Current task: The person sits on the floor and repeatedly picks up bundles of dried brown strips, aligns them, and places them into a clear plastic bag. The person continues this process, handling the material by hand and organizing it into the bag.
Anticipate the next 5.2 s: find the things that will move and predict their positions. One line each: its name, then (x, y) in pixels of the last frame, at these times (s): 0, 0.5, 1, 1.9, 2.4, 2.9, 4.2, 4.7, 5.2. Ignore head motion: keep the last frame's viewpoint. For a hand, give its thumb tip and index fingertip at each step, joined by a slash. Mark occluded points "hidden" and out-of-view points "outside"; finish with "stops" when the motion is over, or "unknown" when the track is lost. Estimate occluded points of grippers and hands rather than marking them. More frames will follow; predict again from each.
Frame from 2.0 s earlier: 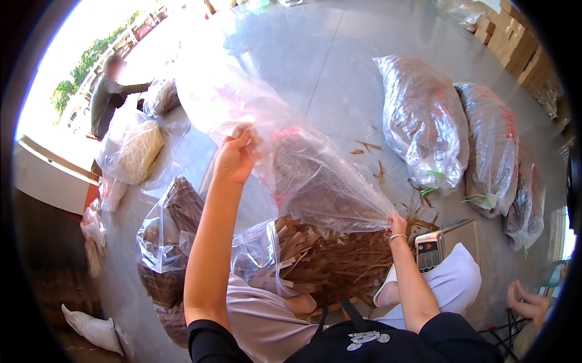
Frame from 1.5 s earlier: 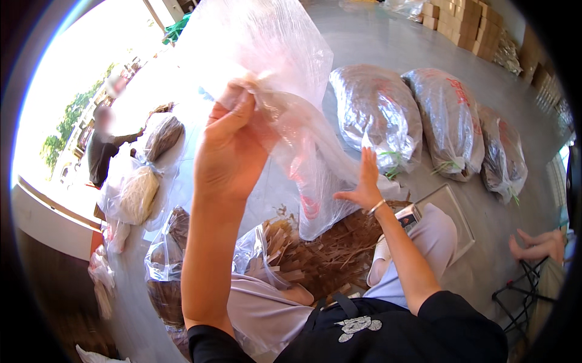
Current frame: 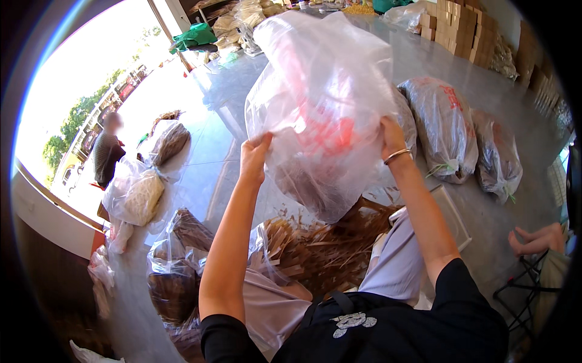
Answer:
translucent plastic bag with red print: (323, 113) (336, 97) (323, 104) (321, 111) (303, 114) (299, 115) (172, 193) (186, 188) (186, 188)
loose heap of dried brown strips: (314, 189) (341, 194) (348, 213) (329, 189) stops
left hand: (271, 135)/(275, 138) (275, 112)/(282, 117) (250, 119)/(262, 122) (232, 105)/(242, 99) (214, 106)/(220, 98) (228, 124)/(235, 118) (183, 193)/(184, 187) (282, 247)/(280, 237) (327, 231)/(318, 235)
right hand: (377, 117)/(372, 118) (399, 104)/(395, 104) (395, 109)/(390, 114) (404, 93)/(401, 82) (382, 87)/(377, 77) (352, 84)/(346, 71) (343, 182)/(339, 172) (327, 229)/(322, 225) (337, 224)/(335, 222)

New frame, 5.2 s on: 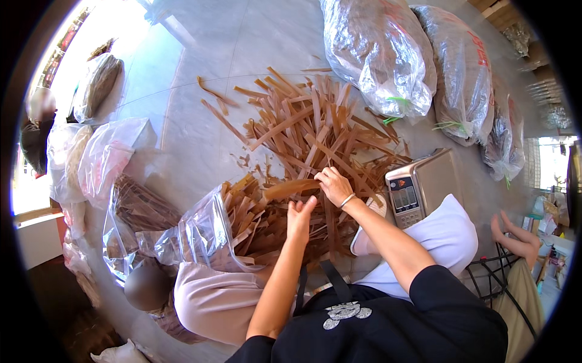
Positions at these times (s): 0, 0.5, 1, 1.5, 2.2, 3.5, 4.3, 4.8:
small bundle of dried brown strips: (296, 188) (286, 199) (286, 222) (301, 224) (297, 235) (285, 220) (281, 222) (290, 239)
left hand: (310, 199)/(296, 197) (264, 180)/(276, 178) (278, 191)/(283, 189) (291, 200)/(294, 191) (294, 209)/(297, 211) (283, 193)/(285, 192) (270, 195)/(273, 195) (295, 220)/(296, 208)
right hand: (322, 183)/(318, 181) (343, 178)/(351, 159) (341, 184)/(345, 175) (296, 198)/(296, 194) (322, 195)/(325, 196) (352, 183)/(347, 180) (313, 184)/(307, 188) (287, 234)/(273, 223)

